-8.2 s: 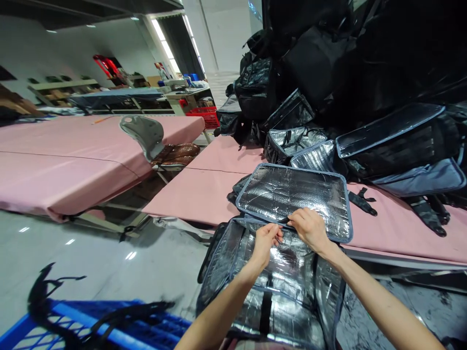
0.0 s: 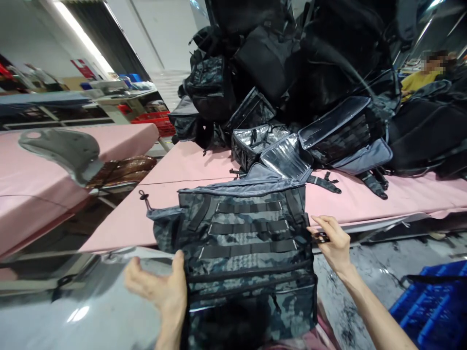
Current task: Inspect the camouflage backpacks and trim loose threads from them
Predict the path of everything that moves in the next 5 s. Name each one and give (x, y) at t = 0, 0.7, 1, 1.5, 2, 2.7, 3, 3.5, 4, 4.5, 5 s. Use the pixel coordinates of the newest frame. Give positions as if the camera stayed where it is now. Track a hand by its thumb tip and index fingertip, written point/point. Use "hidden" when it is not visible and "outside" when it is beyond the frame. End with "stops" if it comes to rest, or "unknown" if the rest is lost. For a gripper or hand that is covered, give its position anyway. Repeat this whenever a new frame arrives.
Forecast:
camouflage backpack with silver lining: (247, 267) (247, 262) (247, 261) (247, 262) (245, 257) (246, 251) stops
small black thread snips: (321, 236) (312, 222) (310, 221) (303, 230) (330, 193) (320, 197) (318, 199) (321, 200) (318, 200) (322, 204) (327, 204)
left hand: (180, 250)/(141, 247) (295, 221)/(294, 221) (295, 219)/(295, 223) (276, 224)/(282, 233) (281, 208)/(287, 201) (301, 202)/(302, 199) (302, 200)/(305, 198) (305, 198)/(303, 197) (304, 202)/(306, 198) stops
right hand: (312, 227)/(310, 218) (315, 225)/(315, 220) (311, 222)/(312, 218) (306, 221)/(302, 212) (314, 194)/(316, 204) (318, 200)/(318, 197) (315, 202)/(315, 198) (316, 201)/(316, 198) (317, 203)/(316, 199) (318, 205)/(317, 201) (325, 205)/(323, 204)

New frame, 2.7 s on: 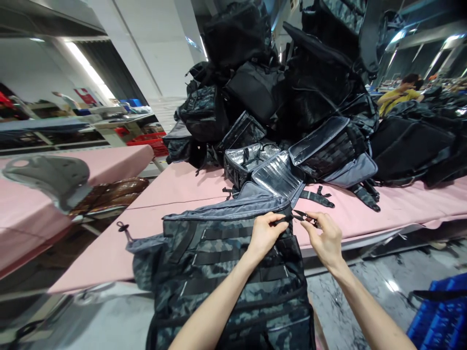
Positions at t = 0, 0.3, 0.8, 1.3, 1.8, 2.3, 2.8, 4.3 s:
camouflage backpack with silver lining: (230, 284) (229, 285) (230, 286) (230, 286) (231, 286) (231, 287) (231, 287) (229, 301)
small black thread snips: (306, 218) (304, 220) (308, 221) (305, 220) (309, 224) (314, 224) (311, 225) (298, 245)
left hand: (287, 224)/(289, 220) (288, 222)/(292, 219) (290, 220)/(289, 219) (290, 224)/(292, 219) (290, 224)/(292, 219) (287, 224)/(293, 221) (285, 225)/(293, 220) (280, 249)/(282, 249)
right hand: (304, 221)/(304, 217) (301, 223)/(302, 219) (303, 222)/(303, 218) (303, 224)/(303, 219) (305, 226)/(305, 221) (312, 226)/(310, 224) (314, 229)/(312, 225) (286, 246)/(287, 251)

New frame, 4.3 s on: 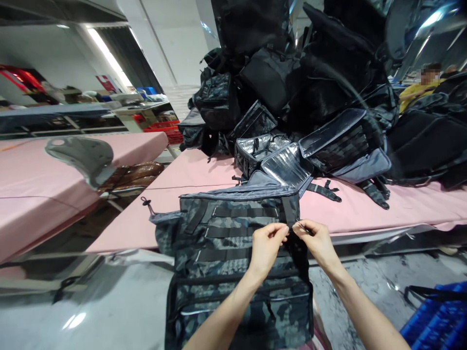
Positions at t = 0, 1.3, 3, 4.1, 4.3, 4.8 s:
camouflage backpack with silver lining: (239, 269) (242, 270) (249, 266) (219, 270) stops
small black thread snips: (304, 228) (317, 230) (325, 230) (194, 227) stops
left hand: (287, 230)/(289, 231) (278, 224)/(282, 238) (188, 235)/(187, 219) (179, 233)/(185, 227) stops
right hand: (293, 228)/(293, 233) (307, 232)/(310, 222) (298, 227)/(298, 228) (196, 227)/(199, 225) stops

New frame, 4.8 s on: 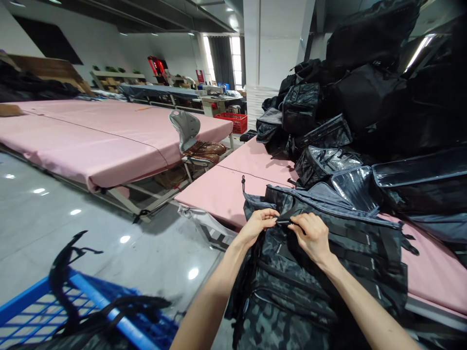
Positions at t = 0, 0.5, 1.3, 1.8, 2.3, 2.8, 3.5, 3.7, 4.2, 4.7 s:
camouflage backpack with silver lining: (318, 278) (319, 278) (319, 275) (320, 272) (321, 273) (323, 275) (326, 277) (326, 278) (329, 278) (324, 280)
small black thread snips: (287, 223) (290, 224) (334, 215) (335, 224) (329, 224) (332, 215) (316, 228) (315, 232) (308, 233) (294, 226)
left hand: (280, 223)/(279, 217) (280, 223)/(279, 217) (288, 215)/(289, 202) (308, 214)/(312, 215) (309, 217)/(313, 219) (309, 216)/(313, 217) (297, 226)/(297, 231) (293, 226)/(295, 229) (296, 230)/(295, 234) (274, 225)/(281, 218)
right hand: (292, 224)/(292, 223) (292, 225)/(291, 225) (319, 214)/(316, 217) (326, 224)/(329, 216) (323, 220)/(323, 217) (325, 215)/(315, 223) (307, 227)/(306, 224) (312, 232)/(311, 226) (310, 234)/(307, 233) (286, 226)/(293, 231)

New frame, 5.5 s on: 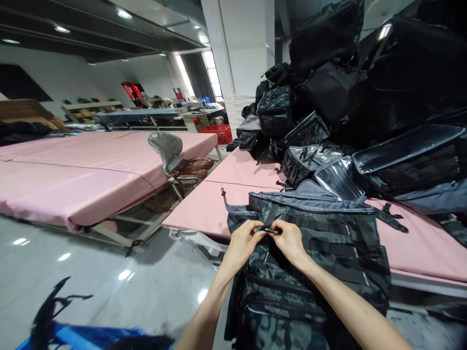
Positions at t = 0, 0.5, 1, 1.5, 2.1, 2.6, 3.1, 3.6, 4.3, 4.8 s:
camouflage backpack with silver lining: (310, 275) (306, 274) (281, 189) (320, 206) (326, 209) (325, 212) (327, 210) (324, 209) (324, 211) (320, 208)
small black thread snips: (271, 229) (279, 198) (432, 89) (373, 242) (379, 237) (369, 222) (350, 224) (346, 223) (352, 224) (365, 215)
left hand: (261, 231)/(264, 227) (256, 237)/(255, 225) (213, 180)/(196, 141) (294, 199)/(298, 190) (320, 205)/(316, 204) (325, 216)/(324, 224) (329, 217)/(328, 221) (328, 218)/(328, 222) (330, 219)/(328, 224) (354, 186)/(365, 177)
right hand: (268, 230)/(269, 234) (273, 203)/(276, 203) (404, 59)/(381, 93) (356, 235)/(358, 246) (364, 228)/(356, 231) (358, 220)/(362, 210) (349, 222)/(347, 223) (346, 220)/(345, 221) (352, 219)/(348, 224) (354, 211)/(351, 219)

